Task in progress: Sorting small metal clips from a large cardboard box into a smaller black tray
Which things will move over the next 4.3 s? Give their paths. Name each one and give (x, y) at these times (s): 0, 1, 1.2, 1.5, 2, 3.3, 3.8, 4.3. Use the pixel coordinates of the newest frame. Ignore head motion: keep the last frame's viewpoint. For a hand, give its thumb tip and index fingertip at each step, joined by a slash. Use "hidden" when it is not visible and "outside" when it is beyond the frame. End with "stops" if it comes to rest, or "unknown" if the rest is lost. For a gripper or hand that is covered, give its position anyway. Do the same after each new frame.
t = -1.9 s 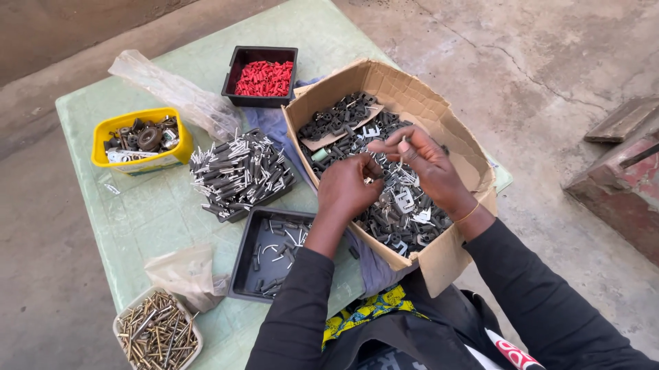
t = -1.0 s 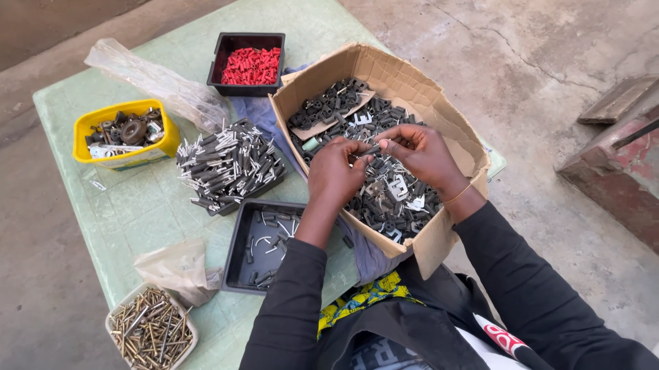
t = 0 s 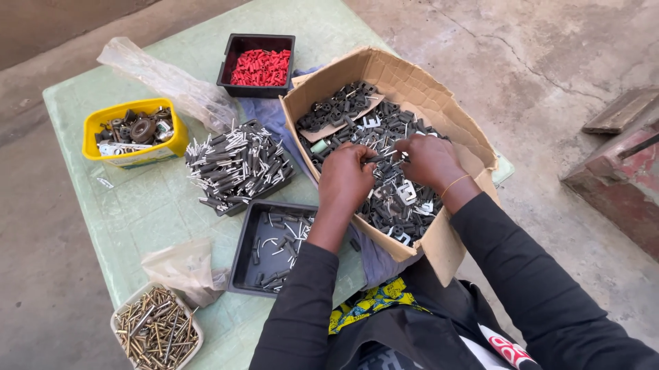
right hand: (403, 165)/(401, 158) (417, 150)/(409, 133) (417, 146)/(410, 135) (415, 150)/(412, 137) (396, 164)/(389, 151) (394, 154)/(395, 142) (417, 183)/(413, 172) (412, 174)/(416, 170)

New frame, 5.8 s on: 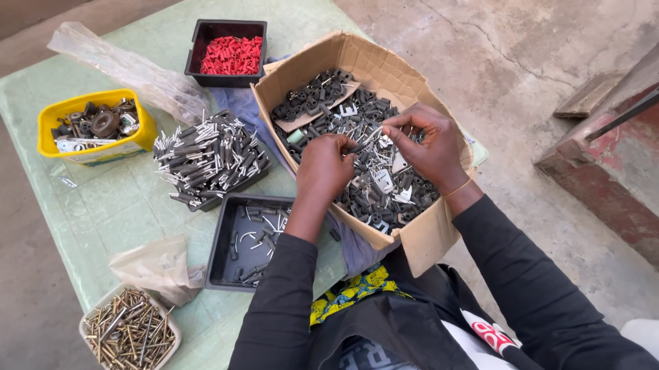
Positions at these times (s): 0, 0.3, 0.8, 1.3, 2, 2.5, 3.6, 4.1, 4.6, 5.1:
right hand: (382, 127)/(385, 122) (384, 126)/(386, 121) (376, 128)/(379, 127) (376, 124)/(380, 126) (376, 123)/(375, 121) (391, 155)/(390, 157) (368, 141)/(367, 138) (373, 136)/(372, 130) (392, 156)/(390, 155) (383, 150)/(380, 146)

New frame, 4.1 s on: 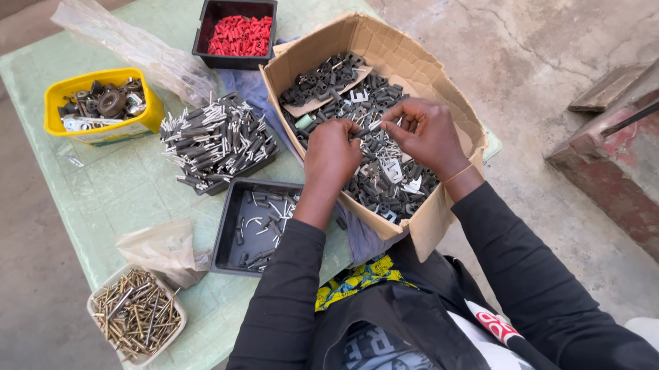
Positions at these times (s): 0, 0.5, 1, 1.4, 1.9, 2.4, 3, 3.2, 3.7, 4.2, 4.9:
black sleeved metal clip: (362, 133) (358, 130) (358, 133) (361, 134) (361, 137) (369, 141) (368, 142) (367, 122) (164, 146) (195, 167) (229, 192)
left hand: (356, 141)/(359, 133) (354, 137)/(356, 128) (356, 139)/(357, 134) (356, 141)/(359, 135) (357, 144)/(360, 136) (359, 154)/(368, 138) (360, 157)/(366, 140) (362, 131)/(370, 120) (163, 153)/(160, 139) (172, 166)/(159, 143) (237, 188)/(223, 187)
right hand: (383, 123)/(383, 117) (402, 144)/(399, 143) (393, 138)/(390, 133) (393, 125)/(395, 123) (395, 125)/(394, 125) (384, 132)/(398, 144) (381, 137)/(407, 151) (394, 118)/(400, 128) (387, 130)/(396, 131) (395, 128)/(402, 132) (397, 124)/(404, 124)

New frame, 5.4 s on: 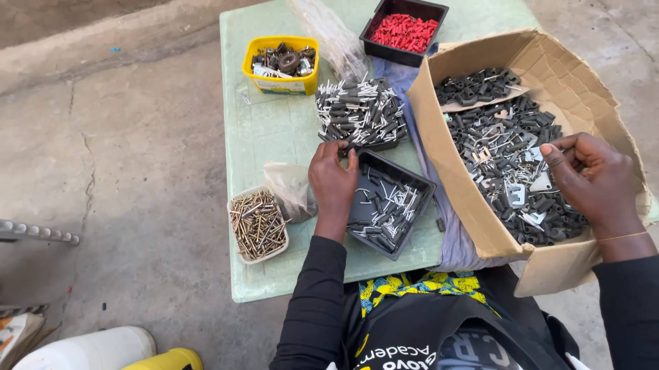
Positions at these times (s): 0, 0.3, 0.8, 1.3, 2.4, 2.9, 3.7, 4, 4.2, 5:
black sleeved metal clip: (347, 150) (338, 145) (343, 152) (322, 155) (328, 166) (343, 109) hidden hidden hidden hidden
left hand: (350, 153)/(345, 146) (347, 154)/(345, 146) (347, 158)/(344, 151) (325, 186)/(330, 169) (325, 171)/(325, 165) (349, 116)/(348, 99) (340, 112)/(342, 111) (345, 116)/(344, 110) (348, 121)/(343, 114) (342, 124)/(326, 120)
right hand: (546, 147)/(551, 152) (548, 146)/(555, 149) (396, 191)/(391, 173) (384, 195)/(378, 186) (403, 189)/(400, 181) (409, 186)/(404, 178) (375, 96)/(370, 85) (350, 98)/(345, 90) (348, 109)/(346, 101) (411, 153)/(413, 141)

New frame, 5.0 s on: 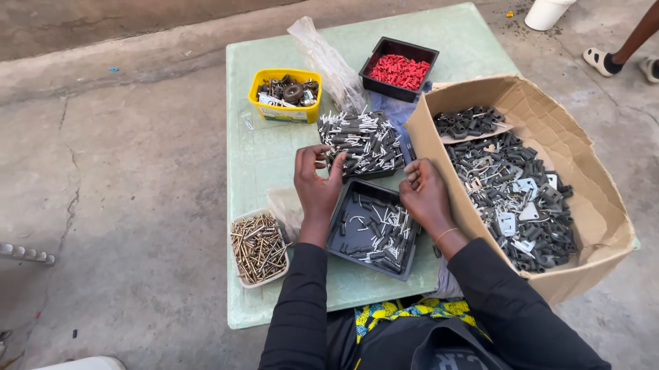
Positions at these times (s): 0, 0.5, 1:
left hand: (343, 154)/(328, 149) (323, 198)/(319, 189) (332, 237)/(334, 230)
right hand: (406, 182)/(407, 171) (396, 193)/(393, 181) (385, 230)/(368, 215)

